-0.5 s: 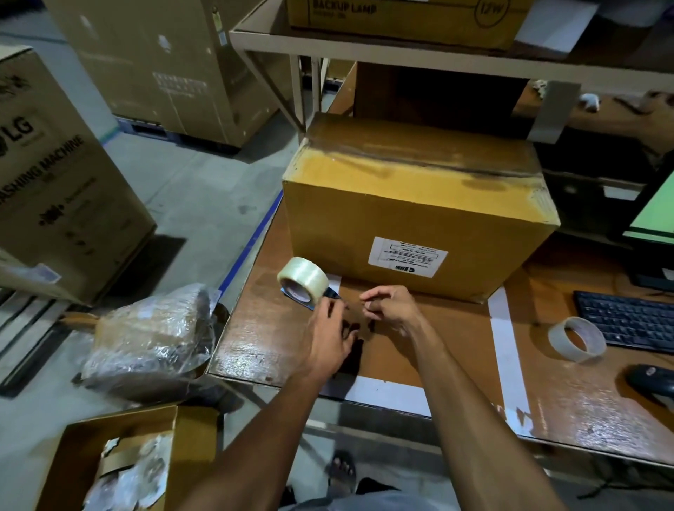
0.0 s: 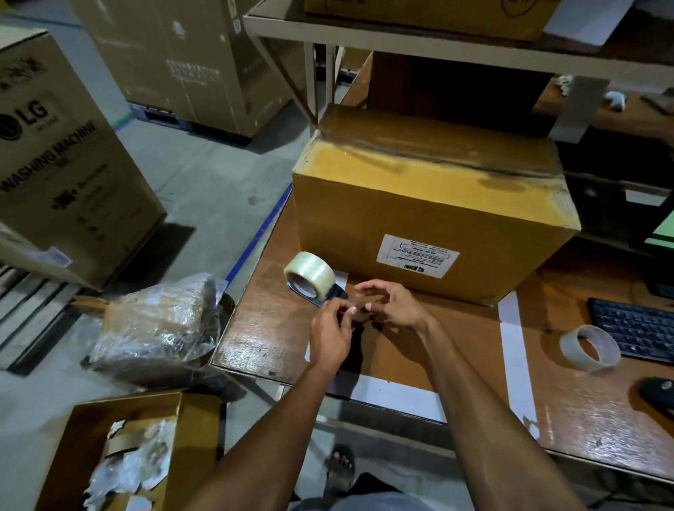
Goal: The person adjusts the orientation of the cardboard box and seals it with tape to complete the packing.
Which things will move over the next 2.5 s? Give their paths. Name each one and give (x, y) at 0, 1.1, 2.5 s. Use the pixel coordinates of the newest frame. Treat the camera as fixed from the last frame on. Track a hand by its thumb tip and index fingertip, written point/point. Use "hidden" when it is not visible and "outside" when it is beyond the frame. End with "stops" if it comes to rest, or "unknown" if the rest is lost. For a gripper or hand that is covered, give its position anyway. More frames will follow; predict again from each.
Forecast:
right hand: (367, 306)/(356, 291) (351, 298)/(353, 306) (359, 305)/(359, 309)

